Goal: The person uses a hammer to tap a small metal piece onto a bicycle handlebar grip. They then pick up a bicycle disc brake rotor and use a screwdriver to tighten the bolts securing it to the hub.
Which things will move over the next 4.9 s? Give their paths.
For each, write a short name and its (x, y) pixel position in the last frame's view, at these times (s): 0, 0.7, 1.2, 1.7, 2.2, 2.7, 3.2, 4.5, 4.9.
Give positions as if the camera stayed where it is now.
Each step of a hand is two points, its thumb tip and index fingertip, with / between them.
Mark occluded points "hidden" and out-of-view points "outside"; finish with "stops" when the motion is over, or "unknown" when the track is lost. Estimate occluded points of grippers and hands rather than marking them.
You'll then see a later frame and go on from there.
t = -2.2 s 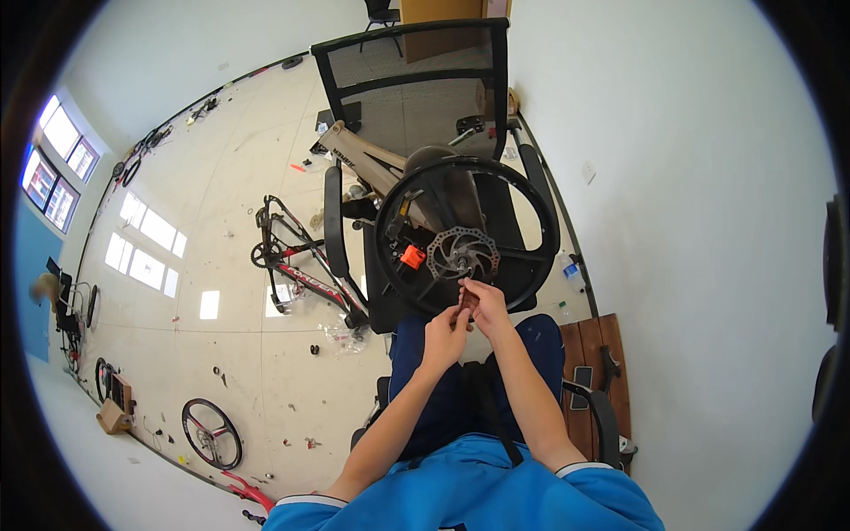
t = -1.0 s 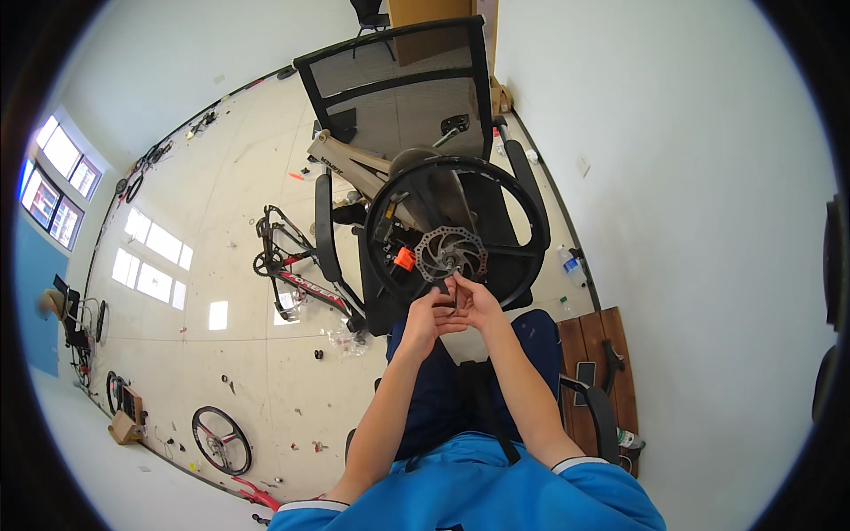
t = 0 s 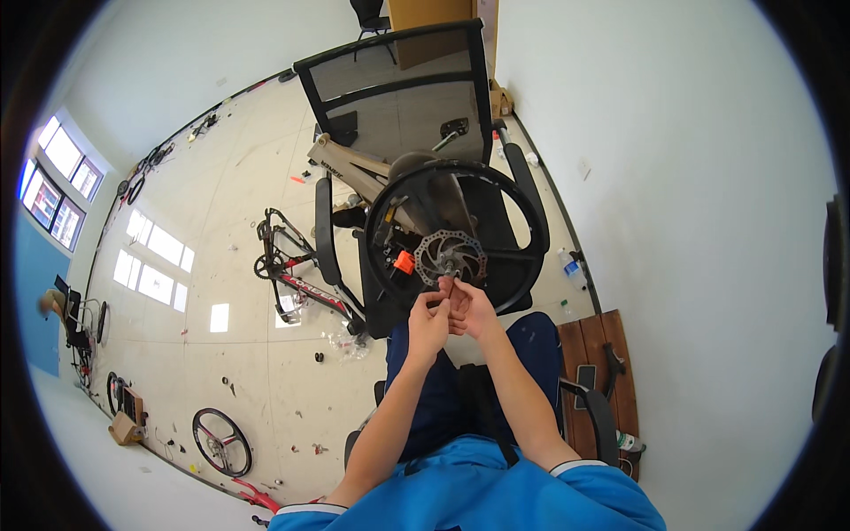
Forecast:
left hand: (446, 299)/(450, 300) (446, 298)/(446, 296) (456, 300)/(450, 300) (447, 303)/(450, 298) (446, 304)/(461, 297) (447, 288)/(451, 297) (450, 301)/(451, 297) (434, 335)/(439, 327) (434, 316)/(439, 309)
right hand: (457, 277)/(450, 280) (458, 275)/(450, 279) (459, 277)/(455, 281) (462, 268)/(452, 270) (460, 272)/(451, 274) (461, 272)/(455, 276) (461, 269)/(454, 274) (488, 292)/(489, 288) (489, 339)/(491, 338)

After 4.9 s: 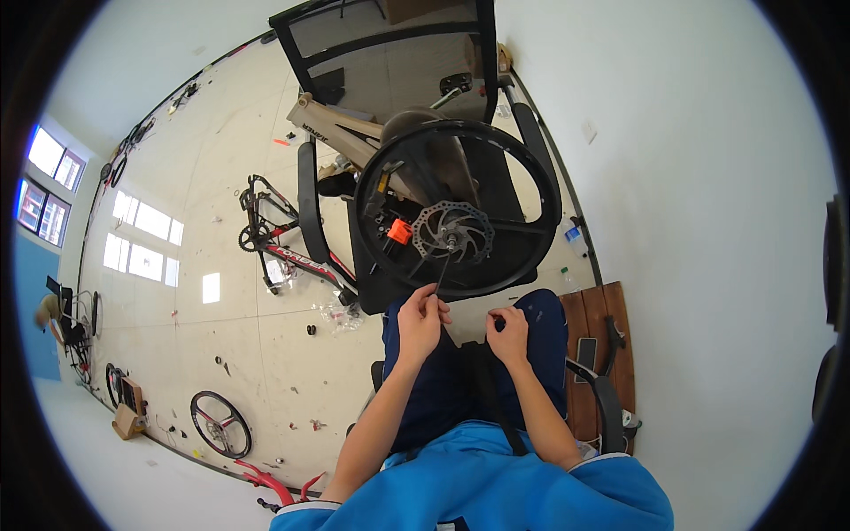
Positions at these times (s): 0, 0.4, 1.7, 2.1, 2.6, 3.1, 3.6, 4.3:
left hand: (434, 297)/(439, 288) (433, 294)/(438, 285) (420, 278)/(425, 280) (436, 282)/(432, 279) (428, 278)/(432, 278) (435, 282)/(428, 276) (437, 289)/(429, 282) (443, 294)/(440, 286)
right hand: (491, 317)/(493, 315) (490, 316)/(491, 313) (445, 256)/(438, 258) (446, 251)/(437, 252) (446, 254)/(438, 256) (446, 255)/(441, 259) (447, 253)/(437, 255) (442, 248)/(440, 255)

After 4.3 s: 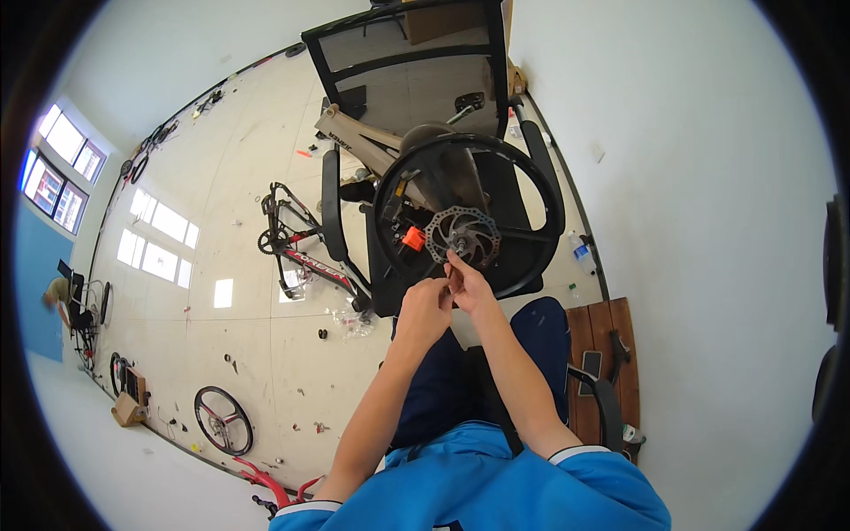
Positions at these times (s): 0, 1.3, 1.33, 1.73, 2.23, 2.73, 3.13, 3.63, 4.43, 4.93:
thin metal hex key: (449, 273) (449, 273) (449, 272) (446, 322) (428, 280) (439, 266) (438, 266) (442, 267) (452, 260) (452, 271)
left hand: (450, 294)/(448, 286) (437, 289)/(441, 287) (437, 290)/(441, 288) (432, 337)/(436, 334) (420, 303)/(422, 299) (433, 279)/(435, 276) (431, 280)/(432, 276) (430, 274)/(434, 270) (451, 269)/(457, 270) (452, 290)/(444, 277)
right hand: (452, 255)/(450, 261) (463, 254)/(453, 253) (463, 254)/(453, 253) (490, 271)/(493, 271) (498, 266)/(495, 261) (495, 321)/(496, 316) (495, 315)/(496, 311) (455, 284)/(443, 286) (459, 253)/(447, 253) (453, 252)/(444, 251)

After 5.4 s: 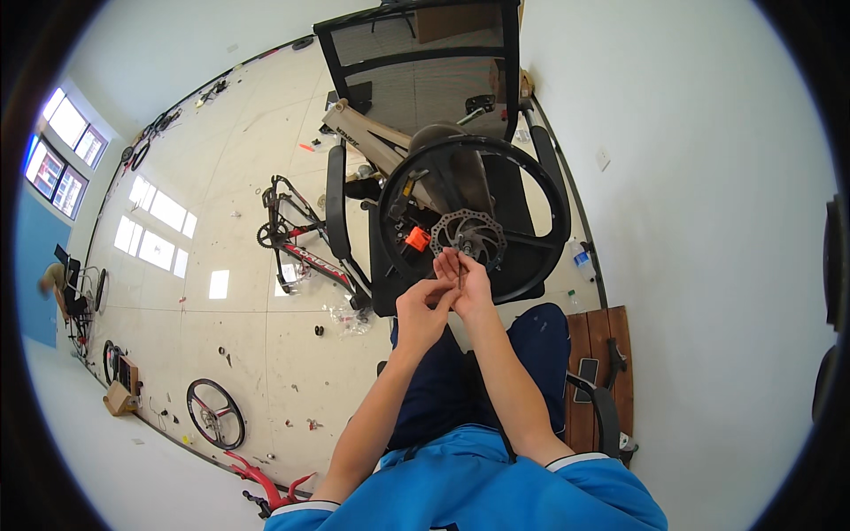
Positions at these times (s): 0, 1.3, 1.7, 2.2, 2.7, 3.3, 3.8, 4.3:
thin metal hex key: (458, 272) (451, 264) (448, 266) (449, 258) (450, 260) (444, 260) (451, 265) (455, 265)
left hand: (454, 291)/(450, 284) (451, 273)/(446, 266) (458, 278)/(448, 265) (449, 266)/(434, 255) (449, 275)/(445, 268) (440, 267)/(436, 270) (451, 279)/(442, 265) (442, 274)/(452, 274)

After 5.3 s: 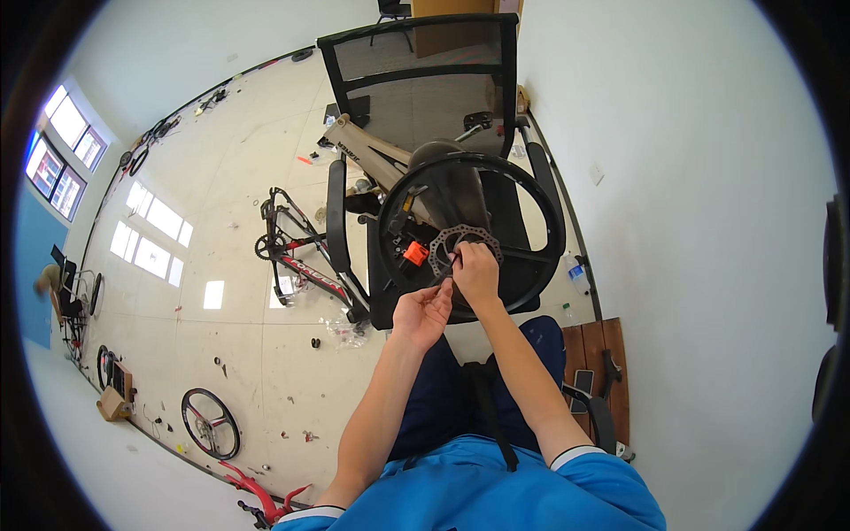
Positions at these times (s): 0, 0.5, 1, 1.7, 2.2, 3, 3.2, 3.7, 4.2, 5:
thin metal hex key: (452, 268) (456, 272) (454, 269) (458, 274) (453, 275) (450, 274) (447, 271) (454, 275) (429, 317) (426, 320)
left hand: (432, 287)/(443, 280) (451, 286)/(451, 283) (454, 279)/(452, 278) (459, 291)/(463, 284) (457, 289)/(450, 284) (437, 275)/(450, 282) (438, 273)/(450, 286) (452, 284)/(464, 302) (422, 338)/(437, 357) (424, 345)/(440, 362)
right hand: (456, 256)/(461, 254) (458, 256)/(459, 256) (457, 261)/(460, 257) (459, 274)/(454, 259) (458, 267)/(460, 260) (453, 265)/(451, 258) (453, 266)/(449, 259) (458, 262)/(455, 257) (456, 255)/(463, 254) (472, 317)/(475, 314)

